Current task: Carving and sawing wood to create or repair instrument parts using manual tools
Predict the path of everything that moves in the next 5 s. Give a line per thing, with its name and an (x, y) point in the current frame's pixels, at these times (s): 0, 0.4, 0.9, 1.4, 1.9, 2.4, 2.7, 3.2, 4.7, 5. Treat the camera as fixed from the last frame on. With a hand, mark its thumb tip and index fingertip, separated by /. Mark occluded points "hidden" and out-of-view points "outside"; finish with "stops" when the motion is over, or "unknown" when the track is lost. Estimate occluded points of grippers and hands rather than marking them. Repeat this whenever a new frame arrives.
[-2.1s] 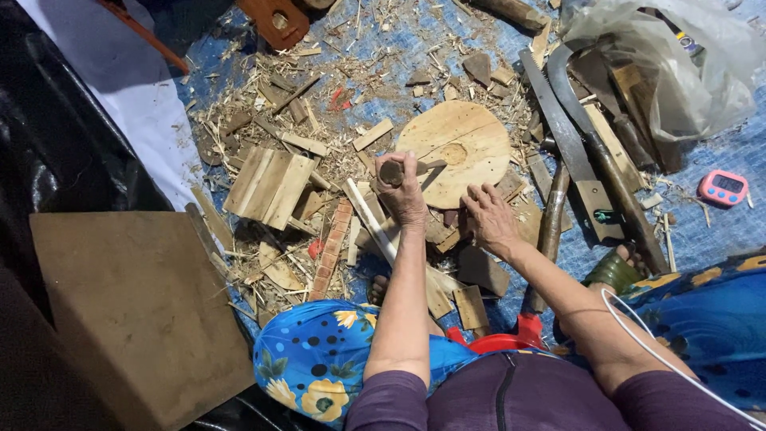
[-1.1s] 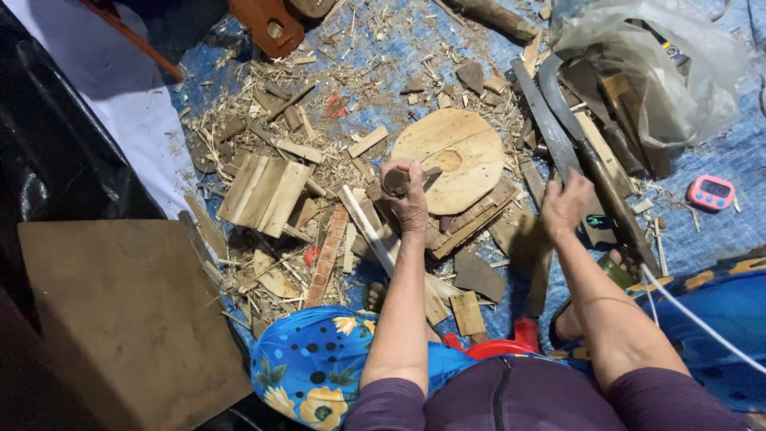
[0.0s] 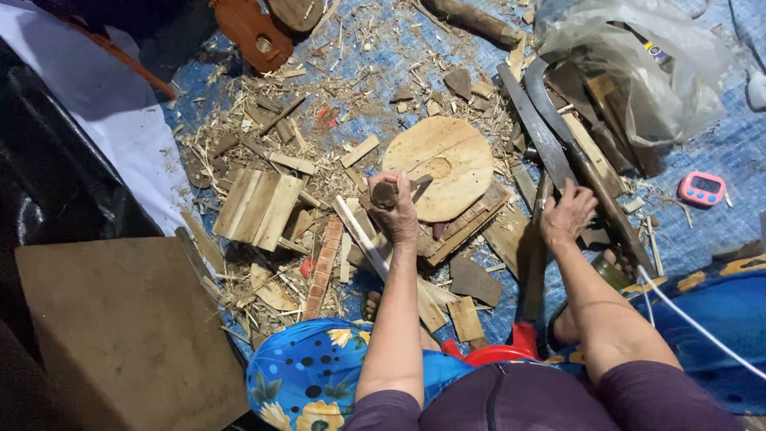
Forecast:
wooden-handled chisel: (389, 193) (389, 194) (387, 193) (386, 191) (381, 192) (381, 189) (381, 188) (382, 185) (384, 177) (380, 175)
claw hammer with wooden handle: (536, 239) (536, 239) (543, 226) (514, 218) (397, 165) hidden outside (198, 325) (192, 275) (304, 210)
hand saw: (548, 151) (512, 149) stops
left hand: (404, 172)/(397, 183) (404, 173)/(398, 184) (403, 174)/(396, 184) (402, 170)/(397, 181) (396, 168)/(391, 179) (407, 180)/(392, 182) (400, 164)/(393, 175) (402, 165)/(399, 169) (402, 164)/(383, 162) (400, 159)/(391, 162)
right hand: (553, 199)/(571, 179) (549, 219)/(562, 204) (531, 223)/(554, 206) (518, 199)/(522, 204) (481, 152)/(497, 123) (447, 212)/(413, 186) (451, 208)/(415, 179) (456, 199)/(433, 170) (448, 208)/(437, 174) (458, 189)/(468, 160)

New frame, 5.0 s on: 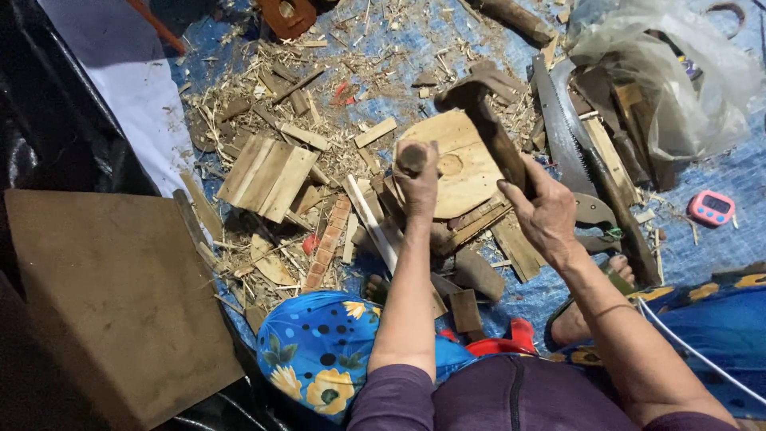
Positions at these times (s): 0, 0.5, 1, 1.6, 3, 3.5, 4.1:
wooden-handled chisel: (414, 159) (390, 165) (393, 160) (396, 157) (395, 162) (398, 171) (394, 163)
claw hammer with wooden handle: (509, 162) (506, 158) (493, 166) (491, 173) (491, 162) (516, 205) (505, 203)
left hand: (437, 146)/(428, 148) (395, 139)/(390, 148) (407, 137)/(405, 149) (410, 138)/(406, 147) (402, 139)/(405, 150) (403, 151)/(407, 157) (402, 142)/(400, 151)
right hand: (498, 183)/(512, 155) (497, 185)/(512, 160) (491, 195)/(504, 170) (488, 195)/(496, 157) (478, 184)/(490, 156) (494, 209)/(510, 197) (485, 202)/(502, 198)

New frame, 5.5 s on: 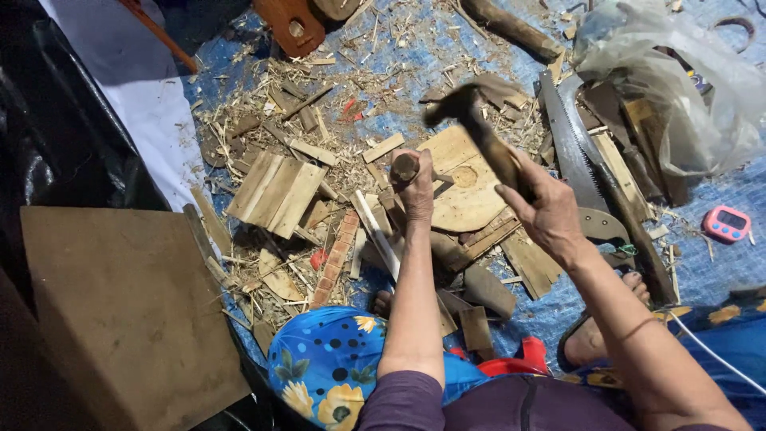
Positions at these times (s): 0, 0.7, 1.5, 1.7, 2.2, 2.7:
claw hammer with wooden handle: (505, 165) (499, 207) (501, 220) (497, 195) (500, 198) (506, 177)
left hand: (429, 152)/(423, 160) (435, 159)/(431, 169) (434, 135)/(431, 147) (436, 136)/(432, 148) (430, 148)/(434, 156) (431, 150)/(426, 161)
right hand: (497, 188)/(506, 156) (478, 214)/(457, 180) (481, 220)/(473, 189) (489, 203)/(494, 164) (498, 218)/(490, 187) (482, 204)/(499, 184)

